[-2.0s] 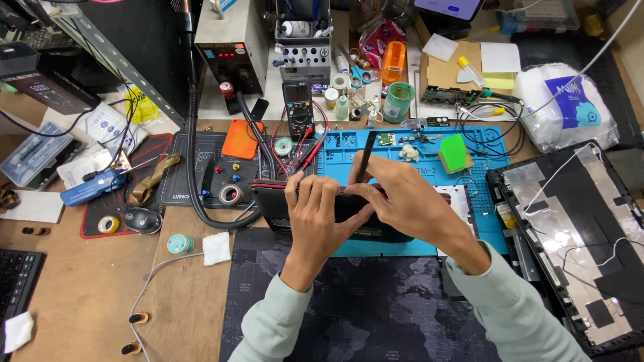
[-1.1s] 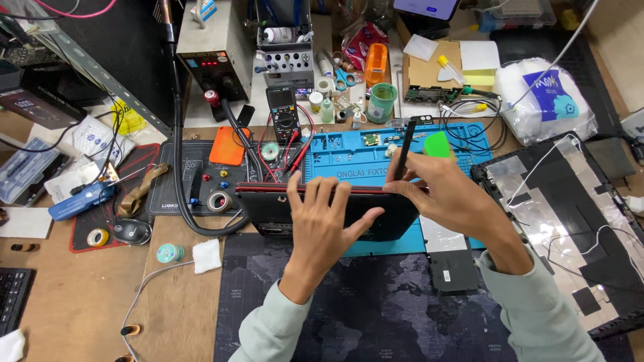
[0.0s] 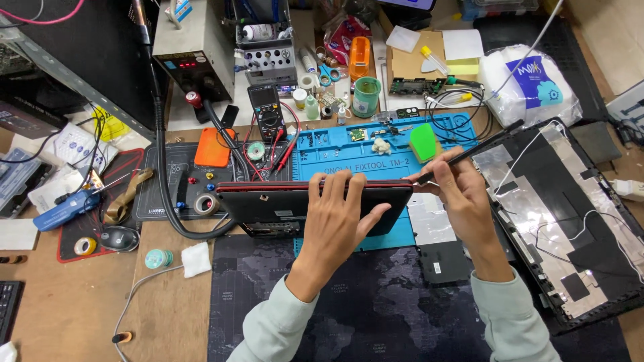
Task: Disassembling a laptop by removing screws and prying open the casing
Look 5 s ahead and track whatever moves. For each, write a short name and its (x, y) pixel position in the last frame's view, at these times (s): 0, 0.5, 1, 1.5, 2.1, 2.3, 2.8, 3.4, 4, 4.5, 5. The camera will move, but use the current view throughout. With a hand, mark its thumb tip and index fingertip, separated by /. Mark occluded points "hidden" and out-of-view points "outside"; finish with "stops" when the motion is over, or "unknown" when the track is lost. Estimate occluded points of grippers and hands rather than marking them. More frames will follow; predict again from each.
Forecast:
red and black laptop body: (312, 199) (308, 201) (318, 197) (321, 185) (345, 199) (334, 216) (328, 234) (333, 227) stops
black laptop bottom case: (312, 211) (309, 213) (318, 210) (321, 187) (345, 199) (334, 216) (328, 234) (333, 227) stops
black plastic pry tool: (469, 152) (344, 156) (301, 158) (360, 115) (421, 196) (390, 241) (350, 275) (337, 265) (339, 266) (407, 218) (405, 218)
left hand: (388, 202)/(363, 186) (335, 213)/(311, 189) (275, 230)/(257, 231) (270, 212)/(260, 225) (313, 143)/(283, 119) (332, 158)/(312, 131) (361, 188)/(361, 160) (373, 198)/(382, 170) (293, 199)/(291, 186) (259, 248)/(256, 234) (254, 230)/(275, 225)
right hand: (441, 162)/(432, 169) (346, 189)/(373, 189) (312, 210)/(332, 189) (348, 170)/(379, 153) (391, 217)/(413, 229) (364, 264)/(384, 272) (323, 295)/(340, 301) (310, 288)/(326, 292) (321, 288)/(338, 294) (381, 244)/(398, 231) (385, 238)/(402, 250)

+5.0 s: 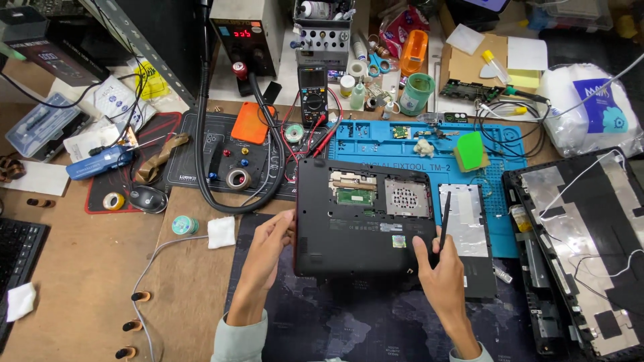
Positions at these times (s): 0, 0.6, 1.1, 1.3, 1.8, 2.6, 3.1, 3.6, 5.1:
red and black laptop body: (366, 221) (407, 199) (405, 199) (399, 201) (395, 201) (385, 209) (363, 222) stops
black laptop bottom case: (366, 221) (421, 204) (422, 204) (417, 208) (410, 209) (388, 210) (364, 223) (365, 222) (370, 217)
black plastic pry tool: (444, 225) (508, 244) (518, 209) (460, 178) (394, 171) (431, 105) (440, 177) (451, 200) (446, 189)
left hand: (290, 212)/(311, 211) (393, 229)/(388, 185) (394, 233)/(387, 187) (391, 235)/(385, 187) (387, 235)/(380, 191) (337, 215)/(340, 202) (301, 211)/(298, 216) (302, 214)/(290, 215) (327, 193)/(306, 170)
right hand: (419, 242)/(434, 258) (486, 251)/(462, 245) (450, 220)/(463, 208) (413, 202)/(410, 191) (386, 192)/(381, 187) (396, 135)/(402, 135) (438, 197)/(427, 205) (440, 209)/(439, 223) (438, 193)/(440, 198)

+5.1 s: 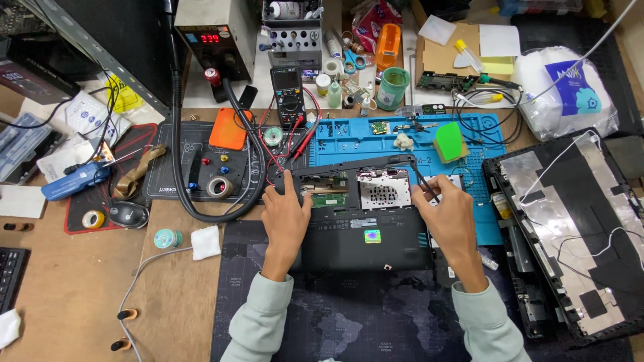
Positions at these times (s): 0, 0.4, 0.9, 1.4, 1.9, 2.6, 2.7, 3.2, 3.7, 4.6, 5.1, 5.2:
black laptop bottom case: (352, 216) (355, 215) (343, 211) (338, 222) (339, 227) stops
black plastic pry tool: (425, 183) (431, 180) (432, 181) (416, 201) (398, 158) (388, 157) stops
black access panel with foil lining: (450, 231) (450, 231) (450, 231) (450, 231) (450, 231) (449, 231) (447, 229) (442, 228) (421, 249) (352, 202) stops
left hand: (309, 195)/(286, 174) (302, 194)/(285, 174) (294, 192)/(279, 171) (284, 196)/(267, 175) (301, 198)/(286, 176) (397, 219)/(388, 193) (411, 220)/(405, 195) (419, 222)/(419, 200) (374, 205)/(385, 195) (343, 272)/(321, 237) (368, 290)/(345, 230) (370, 289)/(348, 229)
right hand: (417, 187)/(420, 193) (416, 183)/(420, 185) (406, 196)/(410, 176) (403, 213)/(403, 197) (407, 161)/(400, 156) (434, 199)/(445, 180) (432, 218)/(454, 196) (425, 238)/(456, 214) (429, 253)/(406, 237) (356, 217)/(361, 179) stops

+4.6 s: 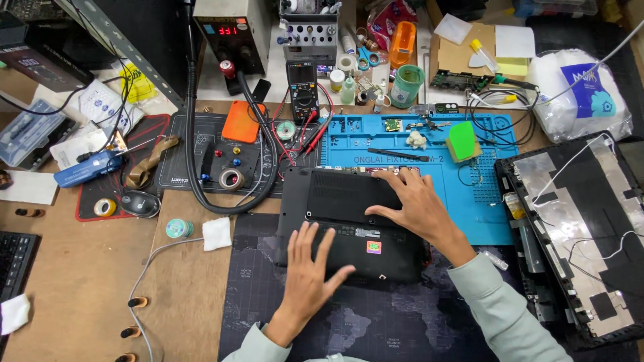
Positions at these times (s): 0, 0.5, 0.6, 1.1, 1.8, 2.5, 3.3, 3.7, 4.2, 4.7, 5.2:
black laptop bottom case: (350, 224) (351, 223) (352, 223) (351, 223) (352, 222) (347, 220) (357, 225) (367, 220) (372, 224) (366, 230) (361, 233)
black access panel with foil lining: (362, 198) (364, 198) (364, 198) (363, 197) (367, 200) (363, 200) (373, 202) (385, 196) (389, 200) (383, 208) (376, 215)
left hand: (353, 267)/(332, 231) (377, 285)/(357, 225) (379, 284)/(360, 224) (382, 283)/(360, 224) (295, 208)/(276, 190) (307, 208)/(298, 196) (315, 217)/(305, 207) (321, 202)/(314, 195) (329, 202)/(318, 198) (315, 189)/(305, 188) (302, 196)/(293, 191)
right hand: (368, 212)/(374, 175) (365, 215)/(373, 178) (365, 216)/(376, 178) (365, 213)/(377, 181) (422, 204)/(434, 187) (425, 205)/(423, 196) (439, 203)/(435, 198) (449, 184)/(442, 182) (456, 182)/(455, 184) (449, 181)/(452, 194) (434, 184)/(432, 182)

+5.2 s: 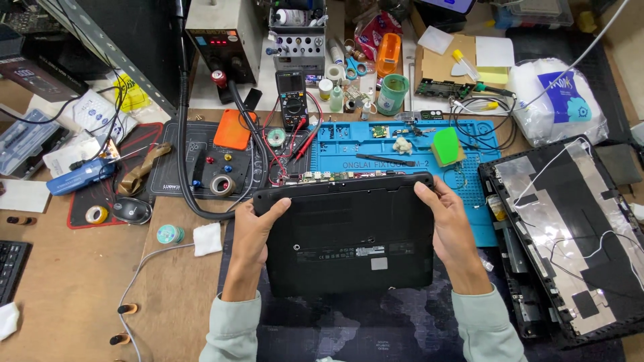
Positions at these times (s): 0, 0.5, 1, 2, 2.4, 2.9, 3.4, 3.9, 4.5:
black laptop bottom case: (348, 235) (350, 249) (351, 255) (350, 249) (331, 235) (331, 230) (345, 166) (327, 184) (347, 236)
black access panel with foil lining: (362, 217) (365, 231) (367, 238) (366, 226) (343, 208) (340, 201) (352, 161) (306, 185) (330, 207)
left hand: (291, 200)/(282, 195) (302, 202)/(293, 198) (312, 205)/(305, 201) (315, 225)/(304, 202) (284, 214)/(272, 195) (280, 210)/(271, 198) (262, 154)/(223, 127) (315, 240)/(310, 213) (270, 208)/(275, 214)
right hand: (417, 186)/(416, 185) (388, 202)/(387, 191) (362, 215)/(366, 213) (374, 199)/(376, 183) (404, 186)/(401, 184) (399, 198)/(397, 195) (426, 205)/(429, 191) (317, 273)/(308, 252) (409, 212)/(416, 207)

